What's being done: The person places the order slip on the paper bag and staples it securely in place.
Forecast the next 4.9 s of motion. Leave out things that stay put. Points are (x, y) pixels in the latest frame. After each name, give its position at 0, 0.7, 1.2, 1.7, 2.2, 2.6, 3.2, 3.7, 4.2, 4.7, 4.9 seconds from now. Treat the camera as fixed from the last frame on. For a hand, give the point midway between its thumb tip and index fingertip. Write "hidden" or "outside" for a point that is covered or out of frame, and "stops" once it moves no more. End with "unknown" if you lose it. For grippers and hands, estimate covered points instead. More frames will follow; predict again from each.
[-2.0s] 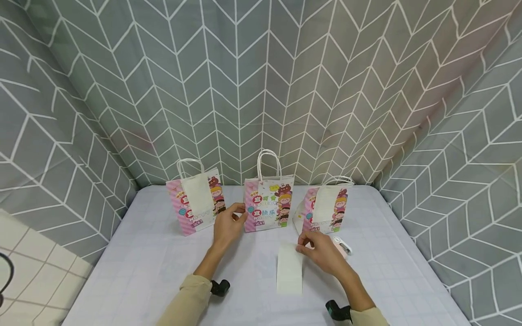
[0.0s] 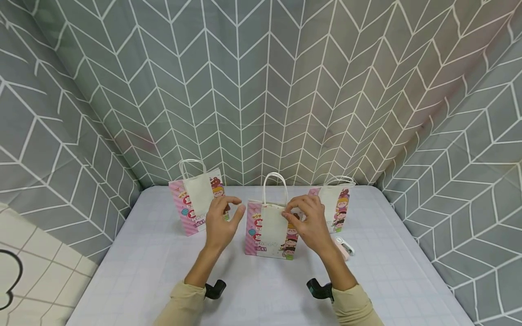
pink and white cartoon paper bag: (272, 230) (272, 231) (272, 231) (273, 232) (273, 233) (272, 233) (273, 234) (272, 234) (271, 234) (259, 230) (259, 230)
white paper order slip: (273, 227) (274, 228) (274, 230) (274, 231) (273, 231) (275, 231) (275, 232) (273, 232) (272, 233) (260, 226) (260, 226)
left hand: (241, 206) (266, 203) (265, 209) (265, 210) (265, 211) (266, 211) (266, 210) (266, 211) (264, 212) (251, 207) (250, 206)
right hand: (283, 217) (283, 217) (284, 213) (283, 211) (282, 211) (281, 211) (281, 212) (280, 211) (278, 212) (305, 214) (312, 218)

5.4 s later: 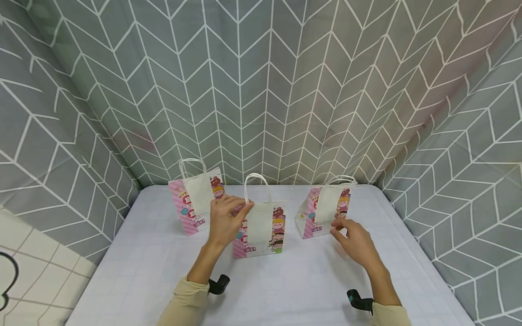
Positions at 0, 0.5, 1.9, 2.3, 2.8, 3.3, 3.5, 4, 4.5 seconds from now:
pink and white cartoon paper bag: (259, 230) (259, 230) (261, 231) (261, 231) (267, 233) stops
white paper order slip: (260, 226) (260, 226) (262, 227) (262, 227) (268, 230) stops
small pink and white stapler: hidden (343, 243) (319, 225) (309, 208) (294, 190) (279, 192) (277, 194) (273, 198) (271, 200)
left hand: (250, 207) (251, 207) (252, 208) (252, 208) (260, 211) stops
right hand: (331, 231) (340, 247) (314, 228) (304, 209) (293, 190) (279, 192) (277, 194) (272, 200) (269, 202)

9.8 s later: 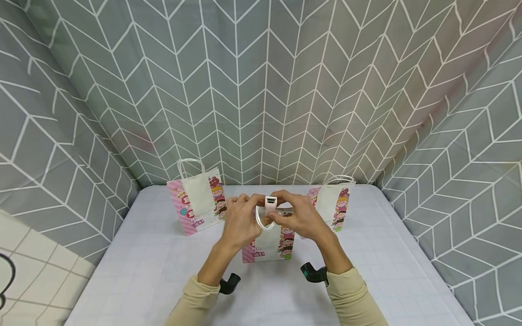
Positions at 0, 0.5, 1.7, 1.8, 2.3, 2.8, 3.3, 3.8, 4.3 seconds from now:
pink and white cartoon paper bag: (268, 235) (267, 236) (266, 237) (266, 237) (266, 228) (265, 226) (264, 221) (257, 210) (253, 203)
white paper order slip: (268, 235) (267, 236) (265, 238) (266, 237) (266, 226) (266, 224) (264, 218) (257, 204) (254, 198)
small pink and white stapler: (271, 205) (269, 206) (269, 205) (271, 205) (272, 200) (271, 201) (287, 189) (296, 212) (312, 248)
left hand: (268, 211) (263, 214) (266, 212) (264, 210) (248, 220) (247, 228) (245, 222) (236, 210) (233, 205)
right hand: (266, 209) (264, 212) (266, 211) (267, 210) (270, 205) (268, 204) (286, 191) (294, 215) (310, 247)

